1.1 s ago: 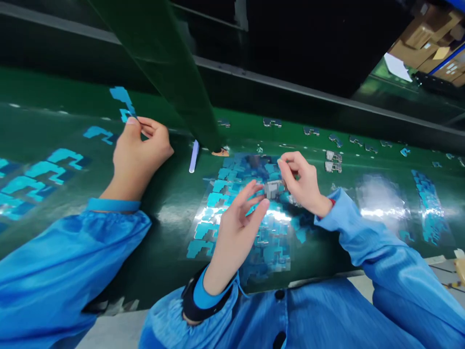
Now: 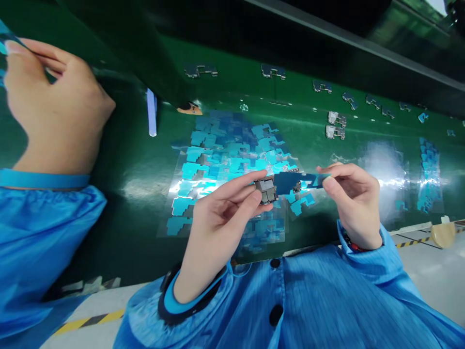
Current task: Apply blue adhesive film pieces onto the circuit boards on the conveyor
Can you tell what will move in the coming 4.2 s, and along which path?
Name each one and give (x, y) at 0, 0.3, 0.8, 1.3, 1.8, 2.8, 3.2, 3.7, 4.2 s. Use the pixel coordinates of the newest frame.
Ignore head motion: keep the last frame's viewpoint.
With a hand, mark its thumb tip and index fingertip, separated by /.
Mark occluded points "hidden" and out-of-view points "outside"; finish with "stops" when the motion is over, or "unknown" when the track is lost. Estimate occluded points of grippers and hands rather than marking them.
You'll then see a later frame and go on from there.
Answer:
blue adhesive film piece: (296, 181) (282, 185) (280, 192) (279, 193) (278, 194) (278, 193) (278, 193) (276, 189) (272, 188)
left hand: (261, 193)/(264, 173) (259, 194)/(265, 178) (267, 208)/(271, 178) (266, 210)/(268, 181) (267, 211)/(267, 180) (268, 212)/(268, 181) (265, 210)/(270, 181) (272, 204)/(268, 178) (267, 193)/(262, 181)
right hand: (321, 181)/(323, 178) (303, 181)/(305, 178) (302, 188)/(305, 185) (302, 188)/(305, 186) (301, 187)/(304, 187) (301, 188)/(302, 186) (302, 188)/(304, 186) (300, 188)/(301, 184) (299, 180)/(304, 171)

